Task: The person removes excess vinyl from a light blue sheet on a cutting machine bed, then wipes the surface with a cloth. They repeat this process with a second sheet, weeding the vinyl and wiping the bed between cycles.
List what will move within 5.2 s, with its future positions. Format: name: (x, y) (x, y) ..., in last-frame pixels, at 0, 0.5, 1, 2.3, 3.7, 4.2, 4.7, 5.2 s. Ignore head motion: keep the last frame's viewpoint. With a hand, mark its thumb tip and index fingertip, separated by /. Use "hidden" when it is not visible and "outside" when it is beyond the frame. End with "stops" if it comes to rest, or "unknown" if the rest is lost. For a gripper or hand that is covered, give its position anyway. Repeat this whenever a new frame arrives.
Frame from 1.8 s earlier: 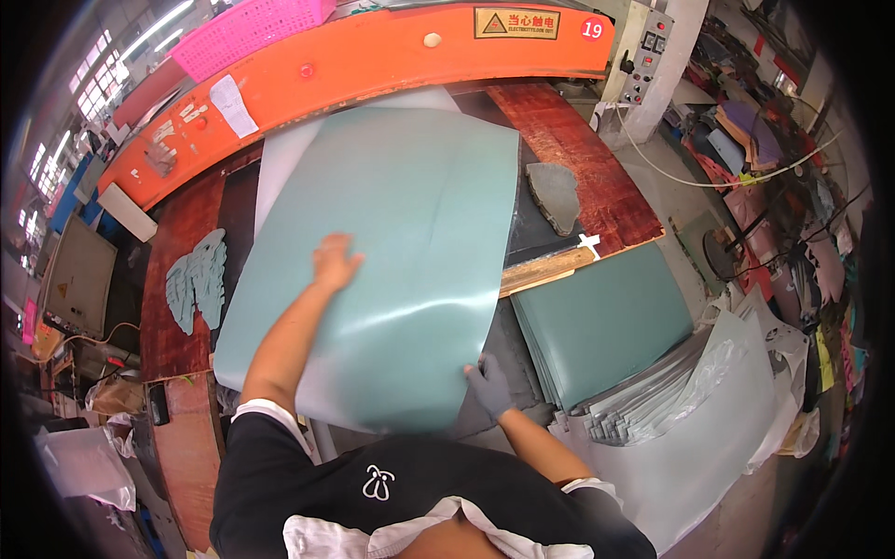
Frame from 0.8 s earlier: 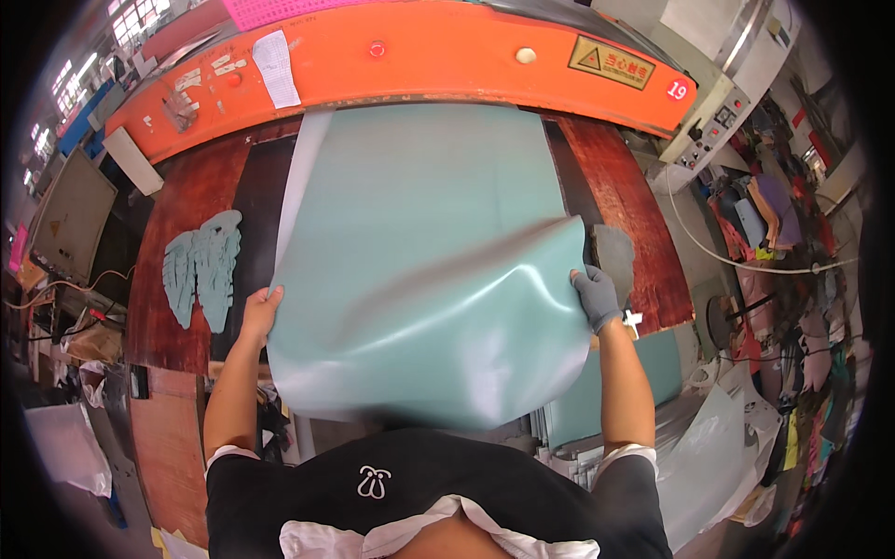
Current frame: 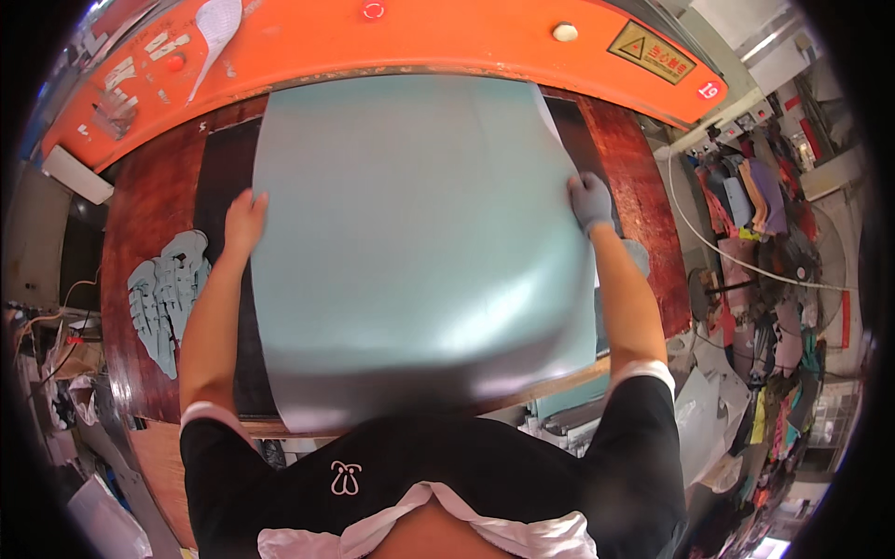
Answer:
light blue vinyl sheet: (420, 231) (406, 203) (415, 201) (421, 224) (424, 195) stops
gray shield-shaped cutting die: (635, 260) (635, 260) (635, 260) (635, 260) (617, 269) (615, 269) (479, 269) (318, 265)
left hand: (264, 195)/(254, 201) (265, 219)/(253, 234) (267, 197)/(256, 210) (273, 288)/(266, 283) (426, 319)/(422, 280) (415, 310)/(416, 283) (303, 332)/(299, 317) (294, 340)/(277, 312)
right hand: (572, 177)/(574, 183) (540, 129)/(547, 135) (567, 184)/(566, 192) (588, 250)/(590, 256) (597, 273)/(627, 248) (600, 274)/(628, 250) (470, 275)/(481, 232) (293, 290)/(319, 240)

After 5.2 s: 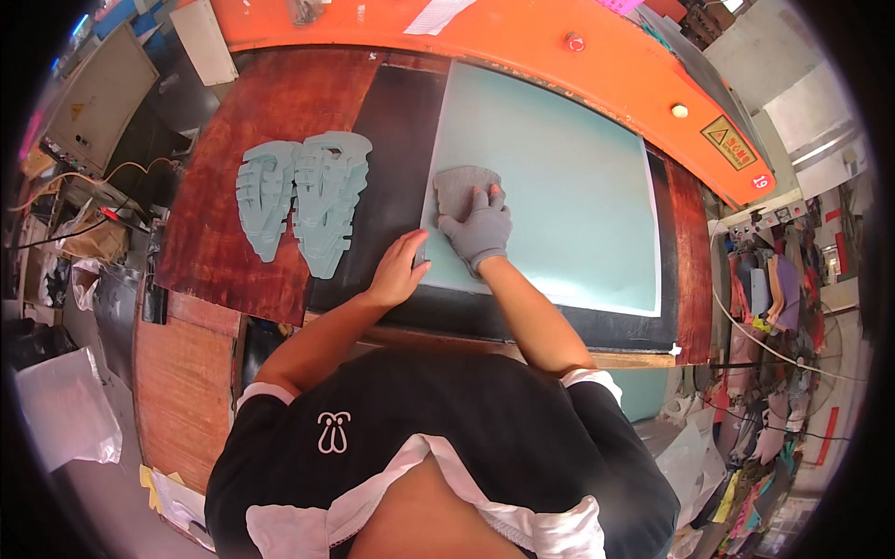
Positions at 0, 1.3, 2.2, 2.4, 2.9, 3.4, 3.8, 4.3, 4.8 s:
light blue vinyl sheet: (550, 190) (550, 190) (536, 206) hidden hidden hidden (529, 279) (514, 338) (514, 338)
gray shield-shaped cutting die: (468, 210) (470, 221) (429, 209) (429, 209) (429, 209) (429, 209) (429, 209) (430, 288) (497, 326)
red wooden sliding table with black cutting board: (503, 203) (503, 203) (493, 211) (486, 225) (484, 243) (476, 235) (479, 291) (469, 365) (469, 395)
left hand: (425, 265)/(423, 233) (433, 175)/(436, 155) (434, 296)/(422, 300) (432, 277)/(419, 283) (426, 271)/(420, 277) (434, 273)/(422, 280) (435, 382)/(426, 382) (431, 452)/(428, 446) (409, 447)/(410, 440)
right hand: (449, 219)/(482, 189) (464, 284)/(485, 241) (544, 303)/(548, 302) (664, 272)/(653, 273) (577, 289)/(582, 285) (559, 290)/(564, 288) (544, 370)/(556, 362) (403, 388)/(433, 349) (482, 411)/(498, 377)

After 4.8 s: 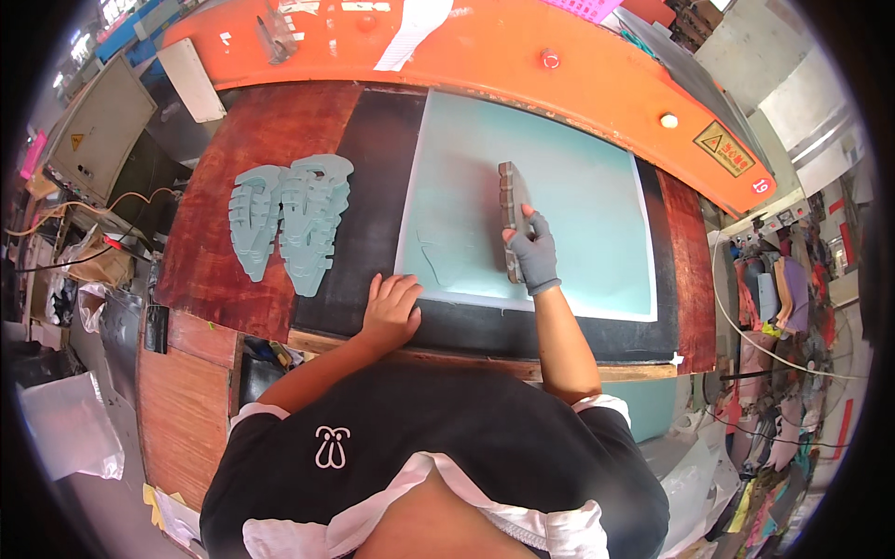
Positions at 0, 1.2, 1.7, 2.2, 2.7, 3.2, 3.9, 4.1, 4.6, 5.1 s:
light blue vinyl sheet: (531, 198) (531, 198) (548, 120) (542, 123) (536, 126) (529, 129) (549, 205) stops
gray shield-shaped cutting die: (512, 217) (504, 131) (504, 131) (504, 131) (504, 131) (504, 131) (496, 212) (506, 225) (556, 251) (545, 256)
red wooden sliding table with black cutting board: (489, 221) (496, 202) (538, 138) (480, 126) (472, 136) (485, 161) (516, 224) (516, 224) (516, 224) (524, 239)
left hand: (415, 311)/(419, 289) (408, 302)/(398, 303) (424, 169)/(413, 172) (438, 133)/(431, 137) (435, 137)/(426, 137) (426, 197)/(414, 200) (445, 305)/(454, 277) (457, 314)/(466, 284) (454, 321)/(465, 294) (418, 354)/(412, 352)
right hand: (504, 231)/(518, 207) (535, 290)/(547, 281) (561, 178)/(562, 183) (602, 161)/(601, 163) (567, 175)/(568, 179) (570, 232)/(574, 240) (471, 224)/(508, 202) (499, 225)/(521, 205) (536, 263)/(561, 238) (572, 339)/(581, 334)

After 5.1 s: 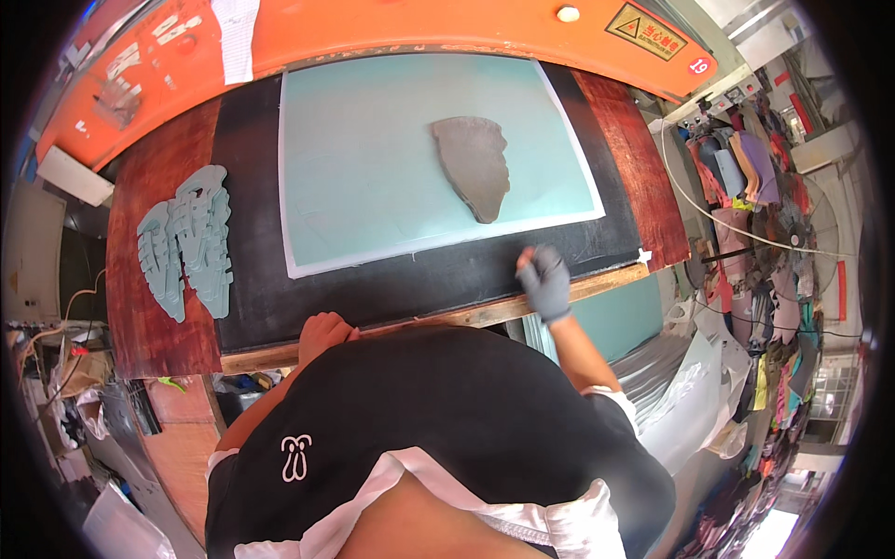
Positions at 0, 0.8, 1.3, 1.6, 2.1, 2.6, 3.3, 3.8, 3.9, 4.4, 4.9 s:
light blue vinyl sheet: (427, 150) hidden hidden hidden (534, 316) (551, 483) stops
gray shield-shaped cutting die: (473, 162) (473, 162) (473, 162) (473, 162) (473, 162) (479, 262) (560, 297) (556, 303) (555, 304) (565, 307) (557, 309)
red wooden sliding table with black cutting board: (406, 189) (459, 259) (470, 223) (460, 223) (463, 288) (468, 381) (484, 388) stops
left hand: (358, 330)/(351, 331) (390, 285)/(376, 292) (371, 255)/(362, 262) (366, 250)/(354, 260) (408, 350)/(394, 360) (447, 451)/(440, 451) (479, 442)/(480, 428) stops
right hand: (513, 265)/(523, 257) (624, 166)/(610, 169) (520, 220)/(528, 215) (514, 215)/(522, 216) (548, 310)/(553, 311) (491, 352)/(518, 306) (565, 363)/(579, 324) (553, 362)/(579, 319) (553, 360)/(578, 317) (556, 358)/(580, 319) (608, 374)/(622, 352)

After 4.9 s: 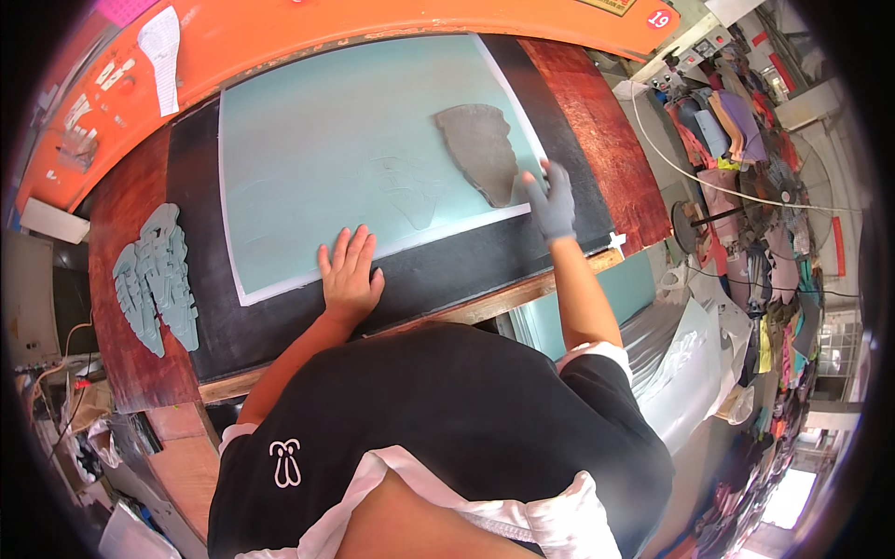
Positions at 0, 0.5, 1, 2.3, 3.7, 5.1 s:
light blue vinyl sheet: (366, 151) (377, 161) hidden (407, 263) (432, 333) (424, 326)
gray shield-shaped cutting die: (478, 148) (478, 148) (478, 148) (478, 148) (620, 285) (634, 330)
red wooden sliding table with black cutting board: (366, 189) (377, 202) (379, 225) (393, 270) (382, 326) (382, 326)
left hand: (375, 272)/(370, 239) (362, 259)/(355, 234) (359, 278)/(348, 287) (418, 380)/(404, 386) (356, 458)/(326, 456) (374, 481)/(385, 465)
right hand: (520, 182)/(538, 168) (495, 248)/(503, 252) (549, 125)/(534, 125) (515, 336)/(520, 327) (602, 315)/(613, 293) (388, 486)/(374, 472)

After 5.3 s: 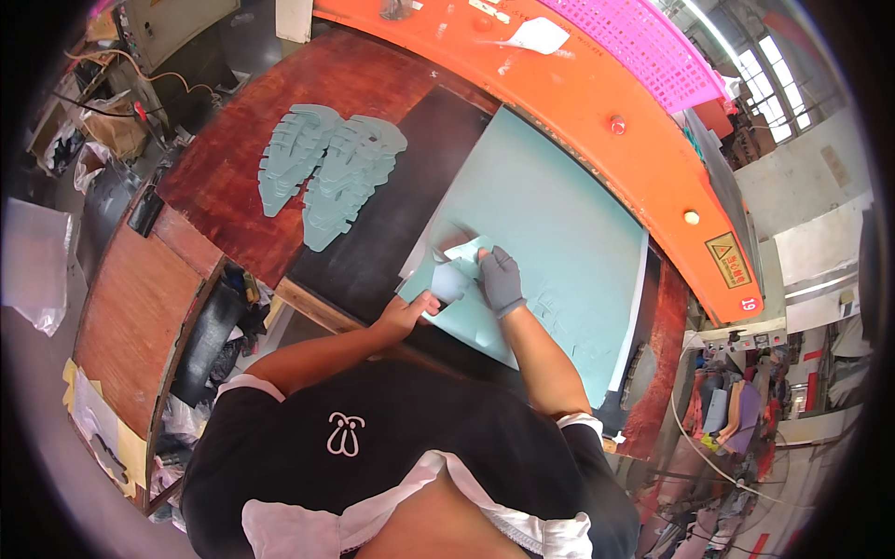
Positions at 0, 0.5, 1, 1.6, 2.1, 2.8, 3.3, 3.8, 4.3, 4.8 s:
light blue vinyl sheet: (548, 252) (546, 254) (531, 258) (529, 261) (529, 261) (529, 261) (547, 259) (543, 251) stops
slotted light blue vinyl cutout: (459, 249) (546, 173) (521, 201) (415, 296) (415, 296) (429, 296) (405, 267) (453, 221) (498, 221) (591, 217)
left hand: (427, 292)/(435, 303) (432, 303)/(437, 315) (415, 327)/(413, 330) (341, 380)/(337, 383) (283, 416)/(275, 422) (419, 313)/(417, 299) (411, 308)/(417, 294) (466, 260)/(463, 237) (454, 286)/(451, 283) (449, 318)/(452, 300)
right hand: (484, 254)/(478, 259) (578, 169)/(571, 173) (553, 227)/(548, 227) (477, 447)/(479, 435) (479, 468)/(481, 460) (472, 340)/(471, 309) (459, 272)/(455, 264) (507, 217)/(491, 224) (539, 206)/(526, 206) (600, 236)/(594, 237)

